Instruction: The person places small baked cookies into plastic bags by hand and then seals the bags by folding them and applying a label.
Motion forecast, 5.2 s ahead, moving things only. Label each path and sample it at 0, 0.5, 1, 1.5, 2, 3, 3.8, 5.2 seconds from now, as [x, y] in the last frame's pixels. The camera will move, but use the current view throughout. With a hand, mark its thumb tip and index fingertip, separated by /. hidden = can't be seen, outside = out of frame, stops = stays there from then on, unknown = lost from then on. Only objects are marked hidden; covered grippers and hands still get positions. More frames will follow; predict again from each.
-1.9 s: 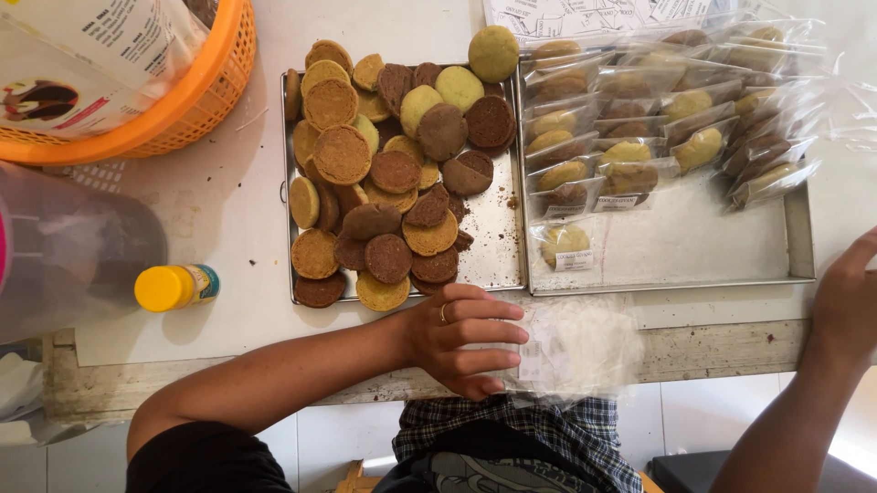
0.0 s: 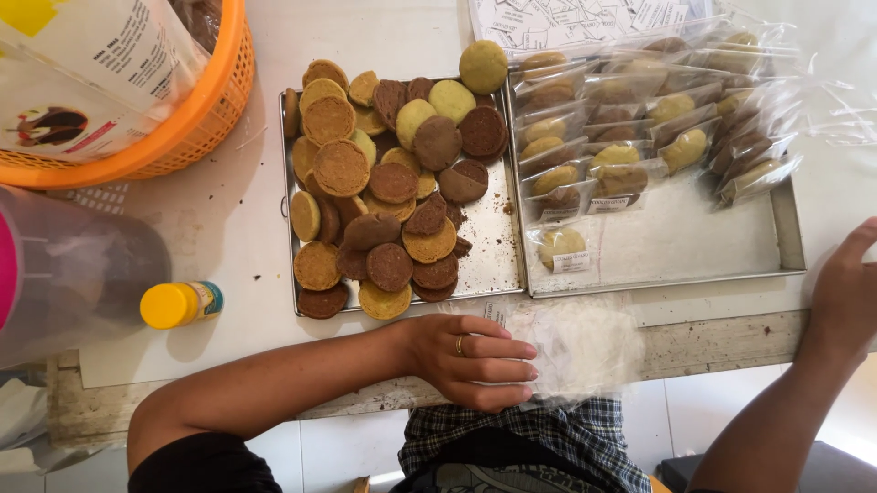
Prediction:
bagged green cookie with label: [563, 249] [563, 249] [563, 249] [563, 249] [563, 249] [561, 264] [569, 238] [559, 214]
left hand: [519, 393]/[526, 392] [518, 365]/[522, 357] [526, 349]/[527, 339] [527, 357]/[527, 348] [529, 371]/[528, 361] [528, 373]/[526, 363] [529, 379]/[528, 366] [527, 383]/[529, 368]

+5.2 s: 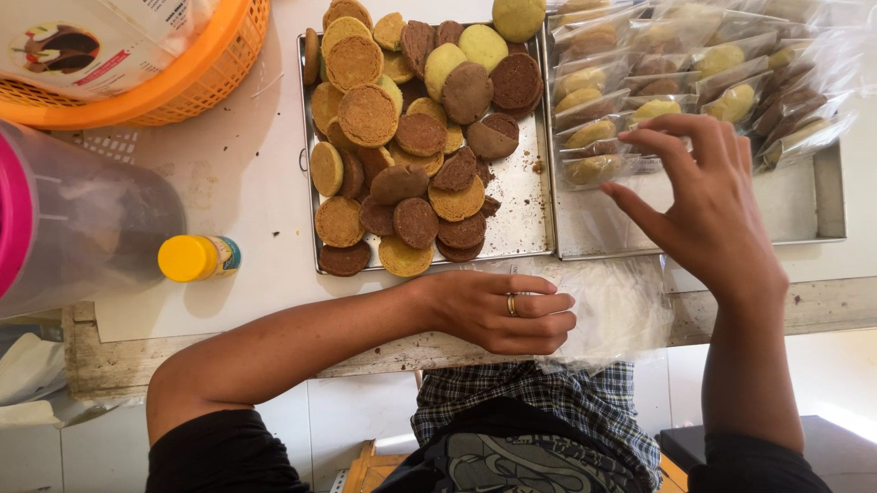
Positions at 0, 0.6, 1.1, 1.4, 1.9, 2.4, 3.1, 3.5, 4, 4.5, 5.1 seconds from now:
clear plastic bag with label: hidden hidden hidden hidden hidden [601, 316] [604, 311] [624, 297] [622, 238] [609, 236] [612, 231]
left hand: [556, 342]/[557, 328] [555, 343]/[581, 337] [548, 340]/[567, 326] [549, 332]/[562, 334] [542, 344]/[560, 341] [569, 324]/[567, 325] [553, 295]/[570, 294] [567, 304]/[564, 284] [570, 359]/[603, 324] [565, 363]/[606, 317] [560, 358]/[583, 305]
right hand: [605, 192]/[625, 136] [680, 257]/[703, 243] [645, 368]/[634, 322] [650, 349]/[648, 308] [649, 345]/[650, 305] [639, 369]/[637, 301] [637, 296]/[630, 284] [685, 275]/[677, 259] [633, 271]/[642, 259] [614, 277]/[618, 273] [620, 277]/[627, 264]

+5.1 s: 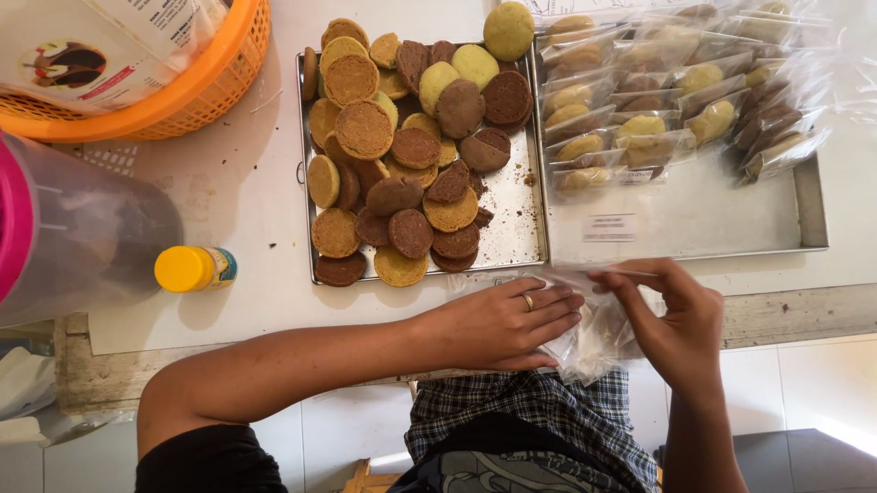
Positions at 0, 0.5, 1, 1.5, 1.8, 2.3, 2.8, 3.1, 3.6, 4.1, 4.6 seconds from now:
clear plastic bag with label: [603, 240] [620, 225] [590, 244] [572, 273] [541, 264] [528, 262] [491, 222] [497, 217] [521, 223] [542, 235] [553, 243]
clear plastic bag with label: hidden hidden [594, 283] [592, 290] [577, 274] [574, 268] [641, 277] [606, 325] [574, 335] stops
left hand: [555, 366]/[577, 314] [566, 353]/[569, 322] [548, 287]/[511, 192] [562, 289]/[564, 240] [549, 269]/[551, 254] [542, 264]/[541, 255] [505, 226]/[498, 224] [506, 225]/[491, 212] [515, 230]/[491, 230] [527, 244]/[503, 238] [534, 254]/[517, 242]
right hand: [612, 285]/[618, 271] [638, 267]/[648, 255] [624, 286]/[621, 277] [613, 291]/[592, 264] [589, 294]/[596, 246] [595, 285]/[629, 226] [679, 292]/[711, 234] [639, 325]/[649, 274] [614, 290]/[639, 246] [590, 262]/[605, 248] [595, 257]/[593, 243]

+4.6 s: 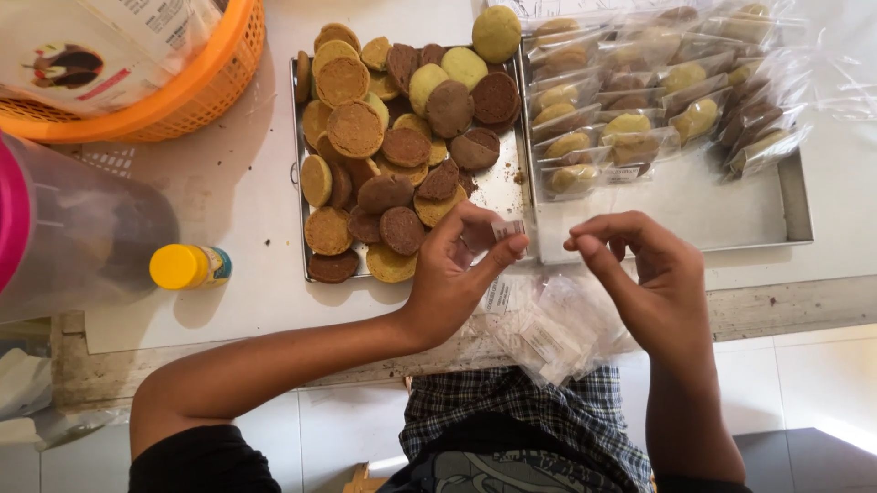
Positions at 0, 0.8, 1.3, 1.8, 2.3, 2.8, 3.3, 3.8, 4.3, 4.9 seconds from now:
clear plastic bag with label: [537, 233] [547, 239] [546, 246] [545, 241] [542, 242] [534, 247] [524, 243] [534, 237] [546, 227] [487, 171]
left hand: [519, 244]/[503, 232] [508, 237]/[523, 236] [516, 251]/[522, 237] [520, 252]/[520, 234] [521, 253]/[543, 231] [503, 238]/[549, 231] [471, 217]/[547, 226] [501, 224]/[526, 237] [504, 226]/[528, 198] [458, 196]/[480, 168]
right hand: [578, 245]/[577, 233] [569, 245]/[579, 234] [552, 254]/[570, 220] [544, 248]/[564, 212] [536, 247]/[556, 201] [512, 253]/[541, 177] [504, 253]/[530, 176] [522, 245]/[546, 177] [591, 235]/[607, 177] [567, 203]/[558, 182]

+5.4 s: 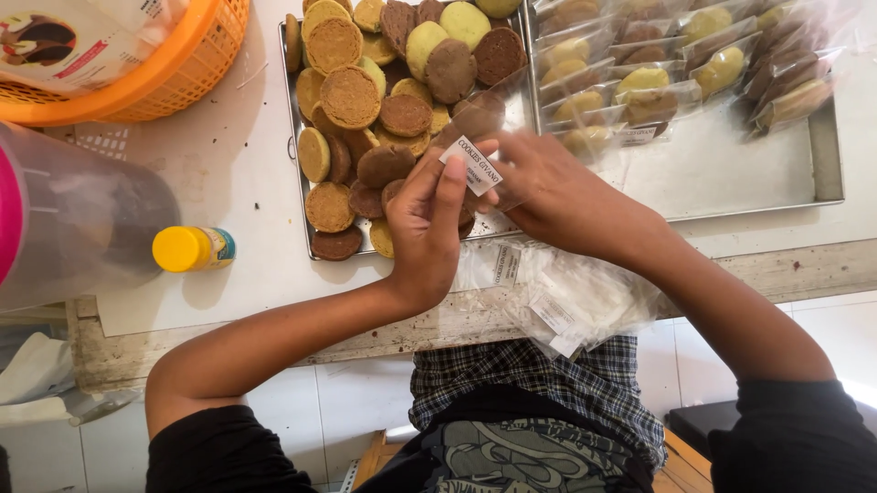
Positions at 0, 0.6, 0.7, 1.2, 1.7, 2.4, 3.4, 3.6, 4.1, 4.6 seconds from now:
clear plastic bag with label: [491, 141] [495, 148] [496, 146] [480, 110] [468, 107] [472, 120] [486, 141] [475, 126] [473, 111] [458, 119]
broken brown cookie: hidden [457, 134] [464, 128] [594, 40] [583, 51] [496, 158] hidden hidden [511, 153] [511, 153]
round green cookie: hidden hidden hidden hidden hidden hidden hidden hidden [590, 80] [531, 101]
left hand: [458, 165]/[493, 160] [460, 167]/[496, 150] [461, 165]/[498, 152] [450, 146]/[471, 117] [432, 137]/[461, 111] [437, 144]/[469, 128] [447, 162]/[484, 150] [437, 155]/[471, 137] [440, 145]/[465, 121] [473, 149]/[471, 118]
right hand: [482, 196]/[473, 175] [440, 195]/[443, 123] [445, 182]/[444, 121] [582, 53]/[579, 43] [582, 58]/[602, 27] [483, 172]/[469, 135] [477, 162]/[484, 169] [492, 152]/[500, 142] [618, 67]/[591, 77] [563, 94]/[548, 92]

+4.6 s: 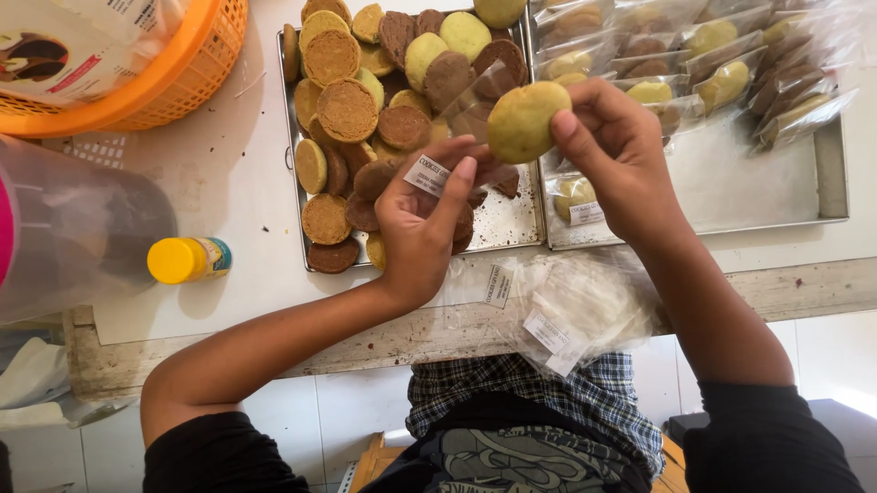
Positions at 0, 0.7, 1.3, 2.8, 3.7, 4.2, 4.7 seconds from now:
clear plastic bag with label: [454, 140] [456, 149] [470, 163] [495, 162] [487, 133] [496, 137] [506, 149]
round green cookie: [528, 122] [524, 128] [508, 150] [500, 152] [482, 148] [494, 151] [510, 161]
left hand: [469, 170]/[467, 138] [476, 172]/[465, 149] [492, 187]/[477, 139] [452, 166]/[482, 122] [461, 171]/[448, 142] [476, 174]/[463, 135] [467, 165]/[471, 152]
right hand: [561, 117]/[545, 113] [549, 119]/[538, 121] [527, 149]/[517, 138] [520, 155]/[510, 136] [507, 175]/[544, 94] [529, 140]/[536, 130] [541, 139]/[548, 127]

